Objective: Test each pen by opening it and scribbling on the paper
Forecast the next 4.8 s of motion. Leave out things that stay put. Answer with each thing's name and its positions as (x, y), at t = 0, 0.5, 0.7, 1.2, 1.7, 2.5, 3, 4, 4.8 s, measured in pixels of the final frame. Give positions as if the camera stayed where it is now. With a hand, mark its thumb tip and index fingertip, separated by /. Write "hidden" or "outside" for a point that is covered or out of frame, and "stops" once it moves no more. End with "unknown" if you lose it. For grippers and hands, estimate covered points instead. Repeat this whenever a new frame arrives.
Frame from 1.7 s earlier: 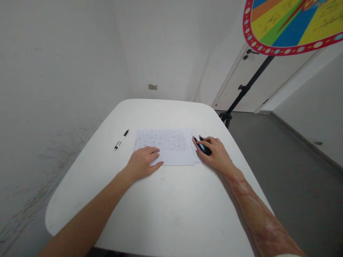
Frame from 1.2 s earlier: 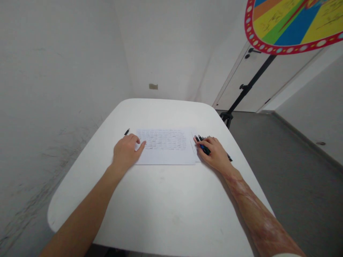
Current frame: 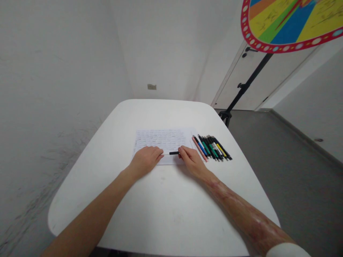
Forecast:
right hand: (178, 148)/(180, 159) (181, 149)/(184, 159) (180, 150)/(184, 159) (179, 151)/(181, 158) (178, 152)/(179, 159) (175, 154)/(174, 156) (172, 157)/(170, 157) (178, 152)/(172, 149) (181, 154)/(176, 151)

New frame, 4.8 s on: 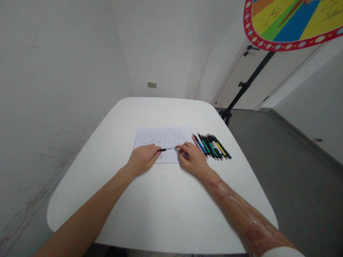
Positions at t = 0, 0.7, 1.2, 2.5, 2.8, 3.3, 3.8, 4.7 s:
black and white click pen: (159, 151) (162, 154) (161, 154) (151, 146) (151, 147) (150, 147) (144, 158) (144, 158)
thin ink refill: (168, 148) (170, 153) (169, 153) (169, 152) (158, 149) (158, 152) (159, 155) (159, 155)
small pen spring: hidden hidden hidden (178, 150) (179, 146) (171, 153) (174, 151) (174, 151)
left hand: (160, 153)/(161, 151) (162, 156)/(163, 154) (161, 156)/(160, 154) (160, 155)/(159, 158) (154, 155)/(150, 160) (155, 161)/(151, 165) (147, 149)/(143, 151) (141, 144)/(141, 142)
right hand: (180, 153)/(175, 149) (175, 154)/(174, 154) (177, 152)/(176, 152) (180, 149)/(181, 149) (181, 148)/(182, 149) (173, 156)/(171, 158) (181, 150)/(179, 150) (185, 146)/(183, 146)

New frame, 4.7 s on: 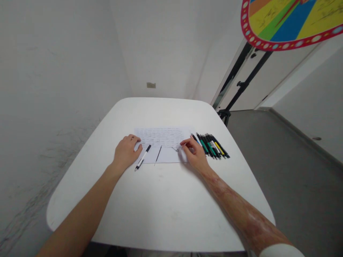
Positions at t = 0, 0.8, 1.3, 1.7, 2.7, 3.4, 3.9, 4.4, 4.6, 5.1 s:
black and white click pen: (143, 158) (143, 158) (143, 158) (143, 158) (143, 158) (146, 155) (148, 153) (153, 153) (154, 154) (156, 155)
thin ink refill: (158, 155) (159, 150) (161, 149) (160, 150) (165, 155) (166, 154) (179, 146) (178, 147) (180, 146) (172, 151)
left hand: (140, 144)/(140, 143) (160, 153)/(156, 154) (158, 152)/(156, 152) (155, 152)/(156, 153) (159, 157)/(159, 159) (160, 154)/(158, 152) (149, 153)/(146, 153) (155, 154)/(153, 154) (156, 155)/(154, 154) (158, 156)/(156, 155)
right hand: (183, 146)/(181, 146) (175, 148)/(174, 148) (171, 143)/(171, 142) (177, 145)/(178, 145) (173, 151)/(174, 151) (170, 152)/(170, 152) (182, 144)/(180, 146) (181, 144)/(180, 147) (183, 144)/(182, 146) (169, 153)/(169, 151)

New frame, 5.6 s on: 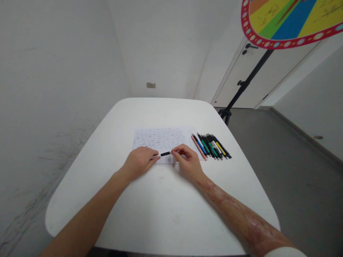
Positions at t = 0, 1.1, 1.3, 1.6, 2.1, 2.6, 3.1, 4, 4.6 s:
black and white click pen: (158, 156) (156, 155) (156, 155) (157, 155) (159, 157) (162, 158) (163, 158) (164, 158) (168, 152)
right hand: (172, 152)/(172, 153) (178, 152)/(177, 154) (177, 150)/(176, 150) (176, 151)/(174, 151) (173, 155)/(172, 154) (176, 152)/(178, 161) (175, 154)/(178, 161) (174, 154)/(181, 163) (183, 147)/(183, 156)

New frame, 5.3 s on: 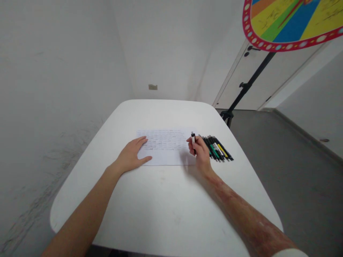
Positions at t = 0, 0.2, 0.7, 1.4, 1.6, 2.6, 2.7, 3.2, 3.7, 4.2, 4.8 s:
black and white click pen: (193, 143) (202, 138) (199, 135) (205, 133) (205, 133) (203, 134) (203, 134) (158, 147) (156, 151) stops
left hand: (151, 157)/(148, 140) (154, 159)/(150, 141) (153, 154)/(150, 142) (154, 161)/(150, 141) (155, 161)/(151, 142) (149, 162)/(149, 143) (148, 162)/(149, 143) (147, 156)/(150, 143) (145, 150)/(150, 144) stops
right hand: (191, 141)/(187, 143) (207, 127)/(202, 145) (209, 125)/(202, 139) (218, 123)/(210, 136) (218, 123)/(210, 136) (217, 118)/(208, 134) (204, 118)/(204, 134) (151, 145)/(149, 148) (147, 151)/(151, 154) stops

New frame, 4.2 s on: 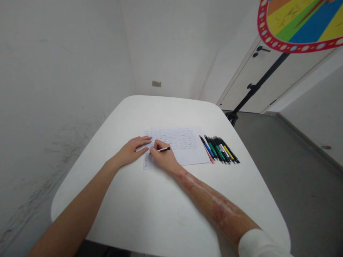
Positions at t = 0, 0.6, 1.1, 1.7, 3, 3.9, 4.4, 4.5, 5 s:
black and white click pen: (160, 150) (160, 151) (161, 150) (161, 150) (163, 149) (163, 150) (164, 149) (165, 147) (195, 154)
right hand: (151, 149)/(156, 153) (151, 149)/(156, 153) (152, 149)/(156, 153) (152, 149)/(157, 153) (154, 148)/(159, 152) (155, 148)/(160, 152) (156, 146)/(160, 149) (157, 143)/(158, 145) (194, 165)/(188, 147)

